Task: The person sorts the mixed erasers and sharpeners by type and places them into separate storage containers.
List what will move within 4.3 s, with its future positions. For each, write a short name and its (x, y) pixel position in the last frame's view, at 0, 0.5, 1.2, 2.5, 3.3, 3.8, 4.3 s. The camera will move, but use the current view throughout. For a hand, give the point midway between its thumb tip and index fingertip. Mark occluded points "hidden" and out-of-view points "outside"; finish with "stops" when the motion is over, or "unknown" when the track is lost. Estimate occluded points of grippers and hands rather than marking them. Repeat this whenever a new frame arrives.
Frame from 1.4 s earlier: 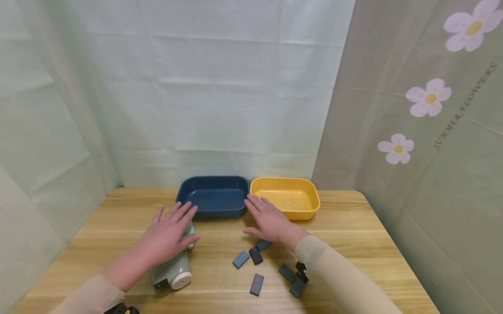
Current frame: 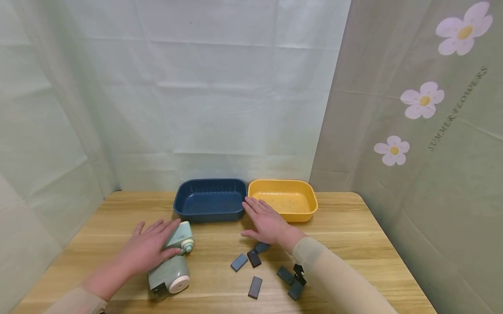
mint crank pencil sharpener: (181, 236) (178, 237) (179, 237) (189, 209) (198, 193) (200, 193) (203, 195)
left hand: (172, 236) (169, 237) (171, 235) (178, 208) (185, 192) (187, 191) (189, 193)

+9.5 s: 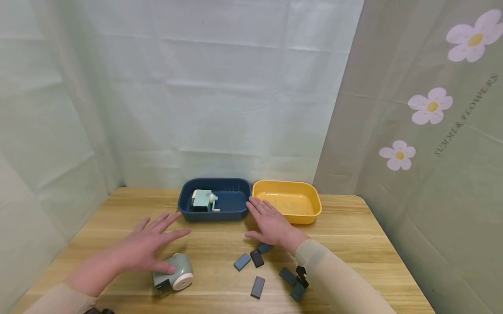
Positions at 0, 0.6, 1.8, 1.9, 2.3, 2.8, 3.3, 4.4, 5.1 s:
gray-green pencil sharpener: (173, 273) (181, 266) (203, 245) (203, 245) (204, 246) (205, 247) (206, 247) (206, 247) (209, 239)
left hand: (175, 253) (182, 244) (202, 224) (203, 224) (202, 242) (198, 247) (200, 246) (200, 246) (204, 236)

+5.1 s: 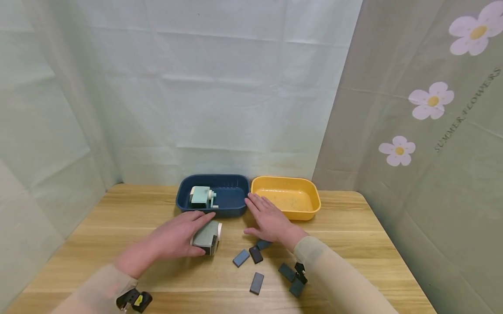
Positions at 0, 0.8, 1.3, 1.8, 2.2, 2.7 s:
gray-green pencil sharpener: (207, 236) (210, 217) (214, 205) (218, 192) (222, 188) (223, 186)
left hand: (201, 234) (204, 215) (207, 202) (210, 190) (214, 185) (217, 183)

